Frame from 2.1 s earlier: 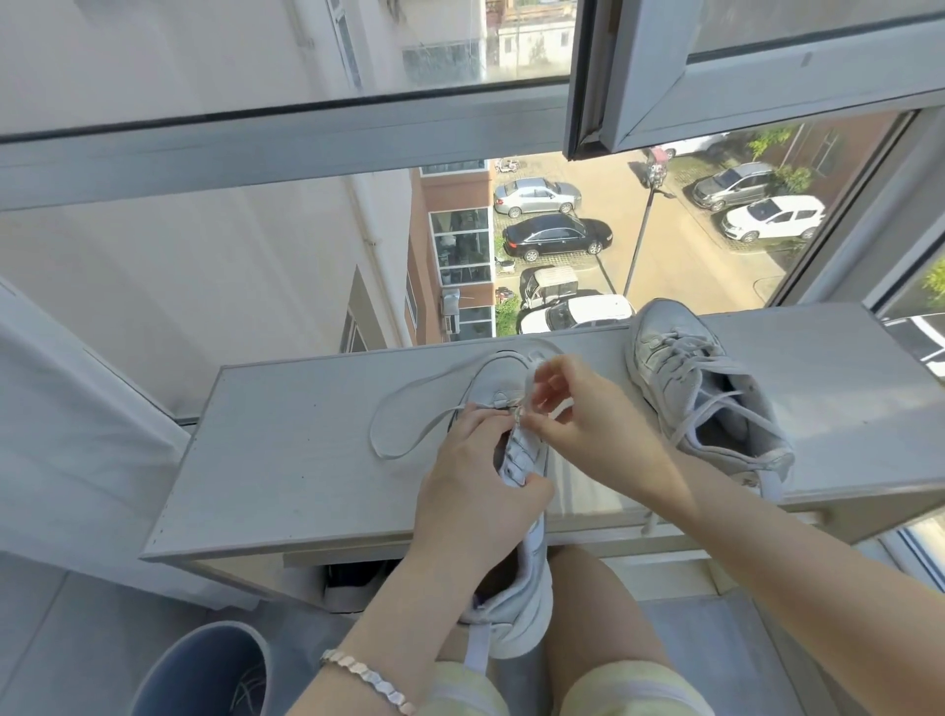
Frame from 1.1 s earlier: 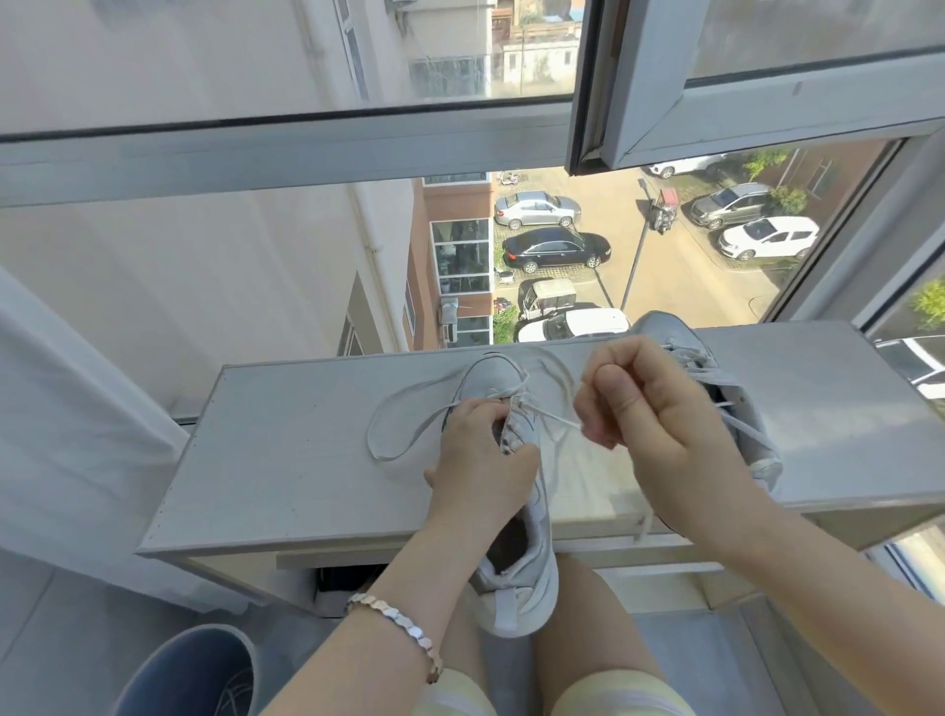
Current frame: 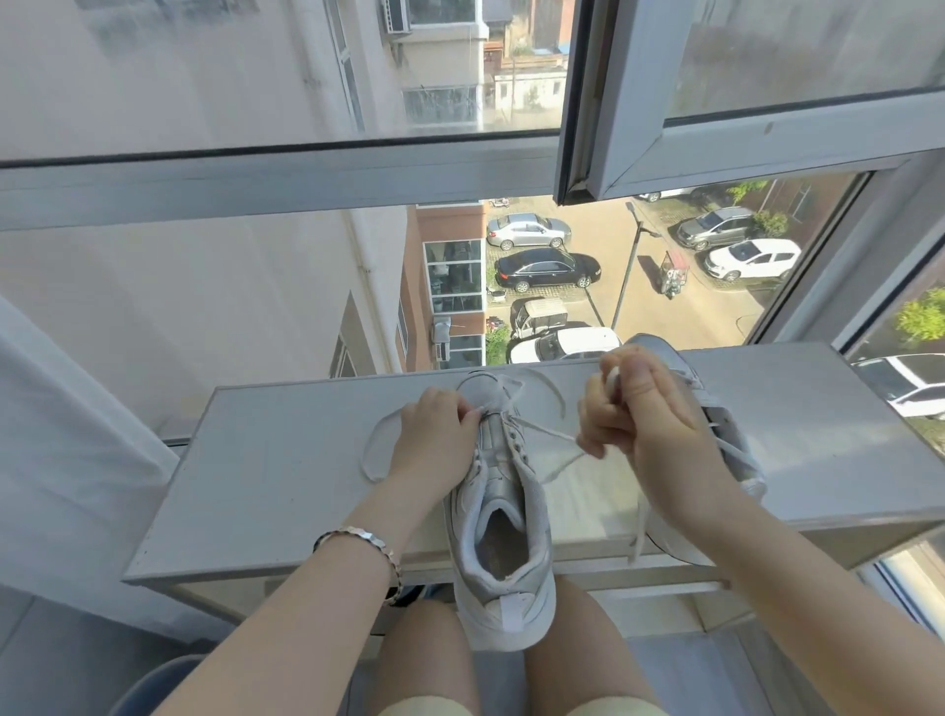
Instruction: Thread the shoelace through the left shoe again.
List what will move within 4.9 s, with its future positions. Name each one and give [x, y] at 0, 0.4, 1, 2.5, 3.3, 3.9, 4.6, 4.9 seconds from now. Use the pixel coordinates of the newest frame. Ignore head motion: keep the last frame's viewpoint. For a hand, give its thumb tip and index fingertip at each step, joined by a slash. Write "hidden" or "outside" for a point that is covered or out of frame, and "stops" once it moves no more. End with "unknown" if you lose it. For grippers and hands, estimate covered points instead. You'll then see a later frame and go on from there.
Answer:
white sneaker, mostly unlaced: [501, 495] [503, 493] [501, 492] [494, 496] [489, 501] [492, 501] [484, 503] [519, 485]
loose white shoelace: [520, 419] [518, 420] [510, 417] [447, 421] [451, 426] [442, 429] [411, 449] [416, 430]
left hand: [474, 402]/[469, 427] [458, 403]/[457, 428] [461, 400]/[459, 417] [421, 416]/[421, 429] [463, 418]/[441, 421] [428, 427]/[421, 438] [332, 495]/[315, 512] [374, 446]/[362, 466]
right hand: [617, 345]/[612, 395] [548, 402]/[549, 406] [550, 452]/[553, 467] [487, 424]/[493, 404] [486, 427]/[481, 404] [485, 423]/[474, 412] [495, 415]/[483, 405] [542, 404]/[513, 389]

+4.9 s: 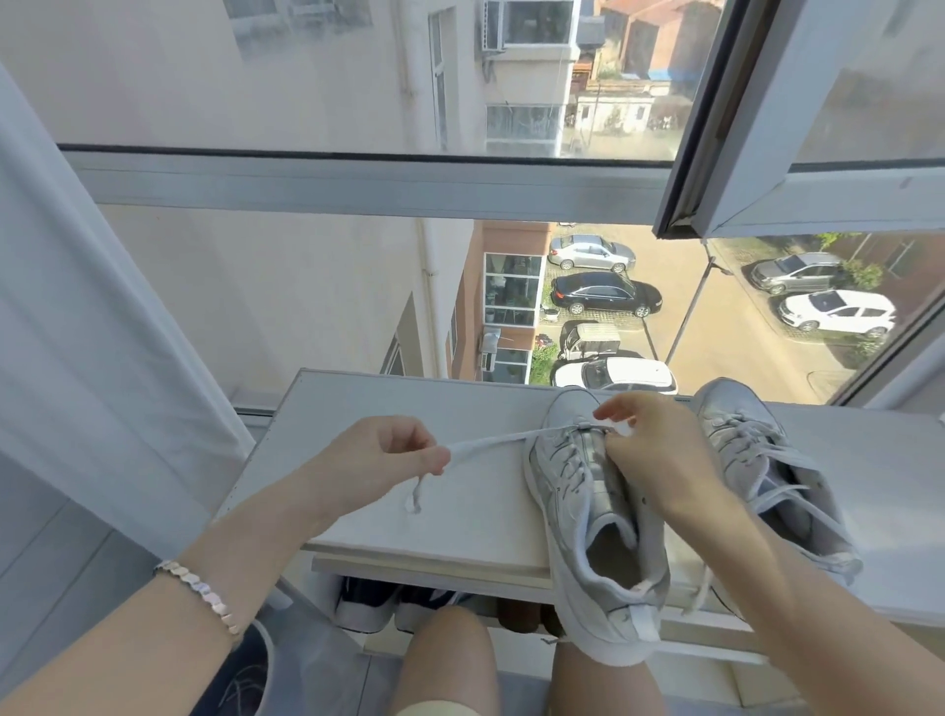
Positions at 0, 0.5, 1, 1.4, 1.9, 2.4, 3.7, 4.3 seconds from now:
loose white shoelace: [495, 440] [486, 425] [510, 444] [513, 429] [535, 432] [547, 434] [486, 414] [520, 419]
left hand: [452, 449]/[440, 466] [511, 432]/[486, 445] [520, 463]/[520, 464] [474, 479]/[467, 495] [513, 434]/[506, 390] [544, 453]/[547, 471] [439, 367]/[449, 373] [542, 425]/[545, 412]
right hand: [617, 435]/[588, 415] [481, 419]/[466, 434] [508, 406]/[520, 426] [576, 347]/[580, 359] [540, 368]/[547, 387] [563, 355]/[584, 365] [506, 445]/[504, 474] [516, 405]/[512, 413]

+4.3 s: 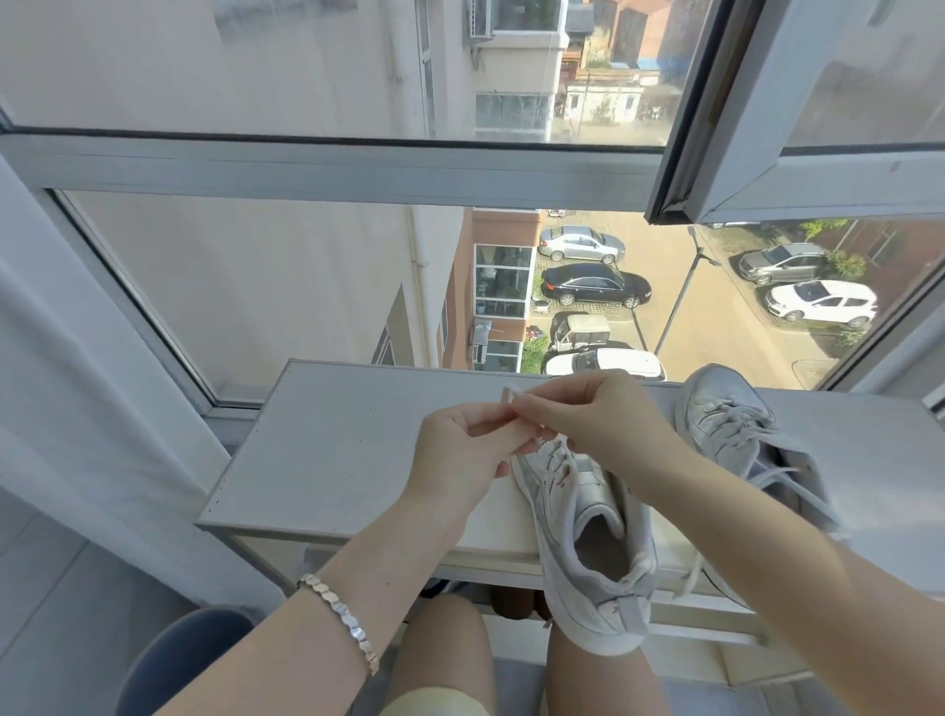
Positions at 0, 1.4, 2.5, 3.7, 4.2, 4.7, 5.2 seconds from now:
white sneaker, mostly unlaced: [585, 512] [561, 517] [563, 521] [569, 532] [599, 521] [625, 502] [631, 502]
loose white shoelace: [514, 406] [446, 433] [444, 432] [451, 447] [453, 442] [473, 430] [514, 432]
left hand: [536, 412]/[539, 399] [528, 456]/[531, 458] [525, 459]/[526, 462] [547, 484]/[544, 458] [596, 499]/[546, 460] [637, 513]/[560, 442] [673, 527]/[555, 431]
right hand: [510, 392]/[506, 401] [546, 472]/[527, 445] [545, 473]/[527, 444] [542, 465]/[553, 474] [550, 449]/[575, 466] [579, 440]/[582, 444] [619, 401]/[612, 417]

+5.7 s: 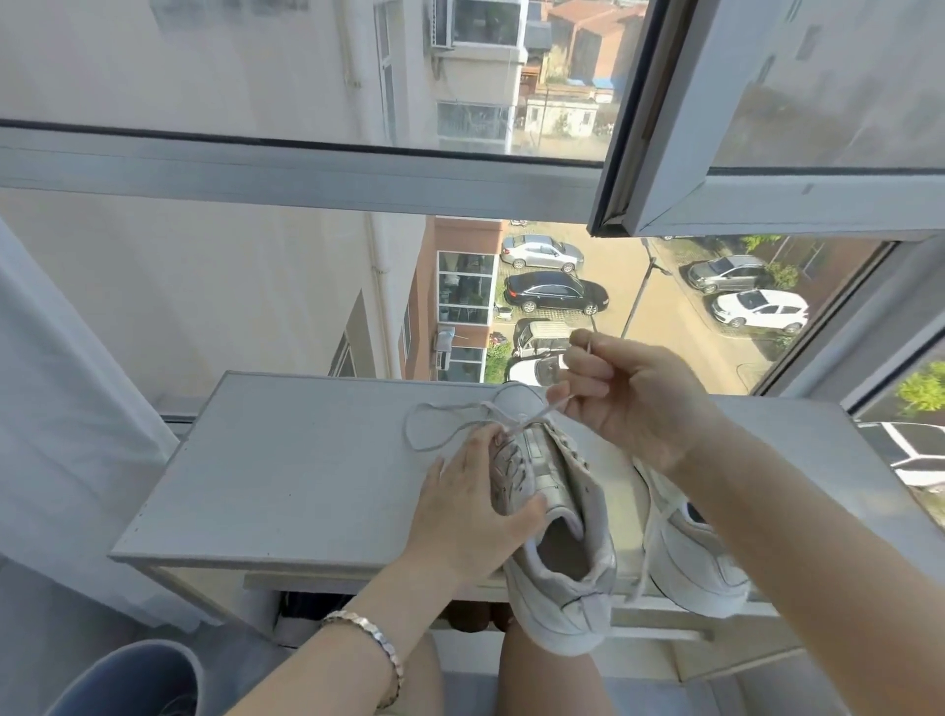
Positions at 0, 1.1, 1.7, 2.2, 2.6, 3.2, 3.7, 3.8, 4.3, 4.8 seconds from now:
white sneaker, mostly unlaced: [549, 502] [487, 496] [488, 502] [491, 503] [485, 506] [496, 528] stops
loose white shoelace: [499, 415] [529, 428] [471, 424] [490, 450] [546, 406] [551, 409] [591, 425] [584, 417] [538, 373] [528, 430]
left hand: [547, 494]/[511, 420] [451, 458]/[451, 407] [459, 465]/[454, 412] [476, 466]/[469, 416] [468, 459]/[478, 401] [471, 366]/[463, 394] [556, 398]/[577, 417] [566, 407]/[583, 413] [542, 437]/[552, 446] [538, 398]/[528, 390]
right hand: [574, 343]/[588, 345] [574, 352]/[578, 383] [467, 424]/[479, 429] [493, 458]/[498, 476] [553, 389]/[550, 424] [585, 417]/[573, 458] [596, 352]/[559, 378] [587, 343]/[546, 367] [577, 331]/[550, 363] [529, 422]/[523, 433]

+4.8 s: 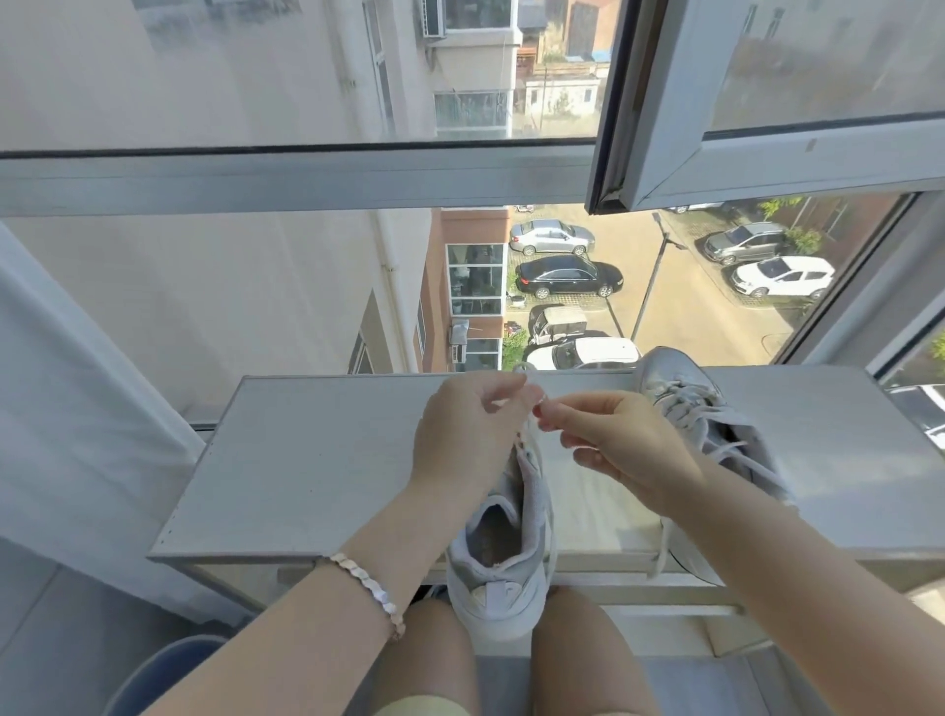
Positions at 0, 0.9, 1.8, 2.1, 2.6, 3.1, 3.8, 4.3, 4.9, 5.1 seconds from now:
white sneaker, mostly unlaced: [505, 499] [518, 494] [525, 493] [521, 496] [523, 495] [522, 493] [522, 496] [519, 495] [517, 491] [513, 487]
left hand: [541, 381]/[532, 374] [548, 527]/[533, 454] [553, 519]/[536, 454] [549, 505]/[533, 432] [550, 518]/[536, 436] [548, 526]/[537, 447] [548, 526]/[539, 450] [549, 519]/[538, 445] [548, 485]/[540, 432] [523, 461]/[520, 418]
right hand: [534, 405]/[529, 417] [535, 429]/[538, 429] [523, 456]/[524, 458] [546, 402]/[547, 409] [554, 419]/[559, 428] [541, 430]/[540, 434] [537, 440]/[532, 438] [540, 465]/[514, 449] [542, 437]/[531, 441] [554, 430]/[531, 428]

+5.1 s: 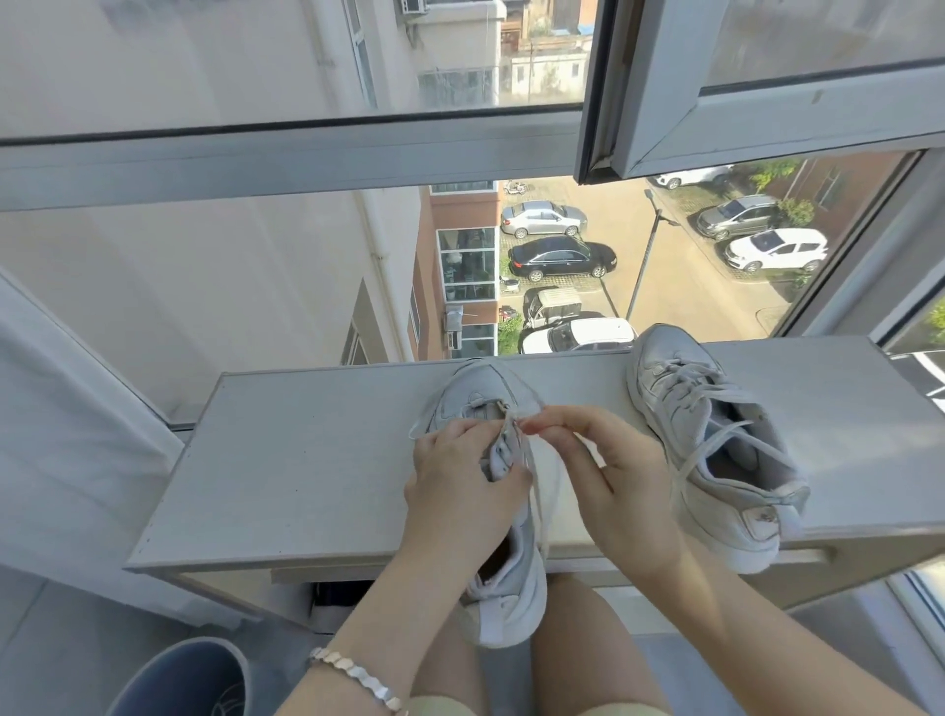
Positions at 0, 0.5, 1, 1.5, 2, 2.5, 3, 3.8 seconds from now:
loose white shoelace: [517, 413] [562, 439] [530, 417] [544, 442] [537, 416] [514, 420] [570, 411] [516, 423]
left hand: [517, 453]/[512, 406] [518, 453]/[516, 417] [524, 454]/[517, 417] [523, 448]/[515, 414] [523, 444]/[510, 407] [529, 447]/[515, 419] [528, 446]/[515, 408] [480, 432]/[472, 409]
right hand: [548, 419]/[523, 418] [600, 445]/[609, 473] [536, 367]/[538, 385] [569, 424]/[575, 393] [562, 395]/[558, 426] [519, 407]/[523, 414] [563, 385]/[534, 416] [518, 416]/[525, 436]

